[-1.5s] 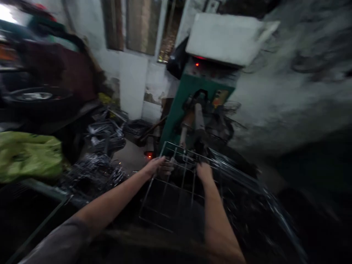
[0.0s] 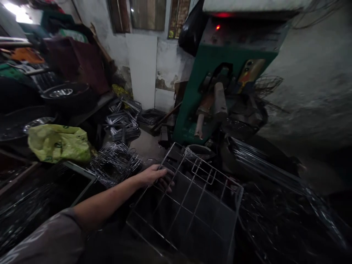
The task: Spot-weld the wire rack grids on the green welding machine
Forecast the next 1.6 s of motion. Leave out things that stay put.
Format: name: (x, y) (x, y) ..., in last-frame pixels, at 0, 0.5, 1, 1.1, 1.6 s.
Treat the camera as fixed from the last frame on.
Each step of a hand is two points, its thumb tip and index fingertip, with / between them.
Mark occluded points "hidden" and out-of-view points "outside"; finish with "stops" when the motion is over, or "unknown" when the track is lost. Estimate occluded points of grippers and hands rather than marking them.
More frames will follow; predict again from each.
straight metal wire strip: hidden (227, 181) (206, 191) stops

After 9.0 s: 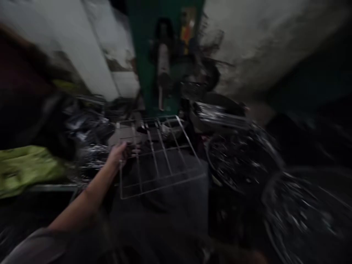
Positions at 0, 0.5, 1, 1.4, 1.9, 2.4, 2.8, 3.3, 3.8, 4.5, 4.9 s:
wire rack grid: (158, 154) (158, 157) (157, 158) (155, 155) (157, 153) (161, 147) (162, 141) (164, 140) (163, 135) (164, 132) (162, 122)
small bent wire loop: (154, 125) (151, 126) (151, 129) (154, 128) (154, 124) (154, 117) (155, 110) (156, 109) (156, 105) (157, 103) (150, 94)
straight metal wire strip: (164, 149) (161, 154) (165, 155) (160, 150) (160, 150) (161, 146) (162, 137) (162, 136) (162, 131) (162, 129) (159, 123)
left hand: (128, 142)/(131, 143) (126, 139)/(130, 141) (128, 138)/(133, 141) (127, 139)/(133, 142) (127, 139)/(133, 142) (126, 134)/(133, 136) (129, 126)/(135, 129) (130, 126)/(136, 129) (132, 121)/(137, 125) (133, 118)/(139, 122) (131, 112)/(136, 115)

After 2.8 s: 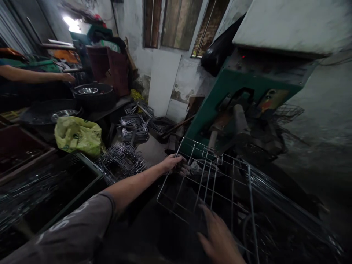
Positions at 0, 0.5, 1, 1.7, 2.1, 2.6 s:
wire rack grid: (206, 189) (209, 190) (210, 184) (212, 181) (214, 171) (206, 144)
small bent wire loop: (213, 155) (214, 155) (216, 152) (217, 150) (215, 140) (206, 122)
straight metal wire strip: (208, 185) (209, 185) (210, 179) (211, 177) (211, 169) (209, 144)
left hand: (184, 157)/(184, 161) (185, 158)/(185, 162) (187, 154)/(187, 158) (189, 152)/(190, 156) (188, 145)/(189, 148) (187, 129)/(189, 130)
right hand: (202, 232)/(198, 207) (203, 235)/(198, 210) (205, 226)/(201, 202) (207, 222)/(203, 198) (214, 208)/(210, 186) (222, 168)/(224, 162)

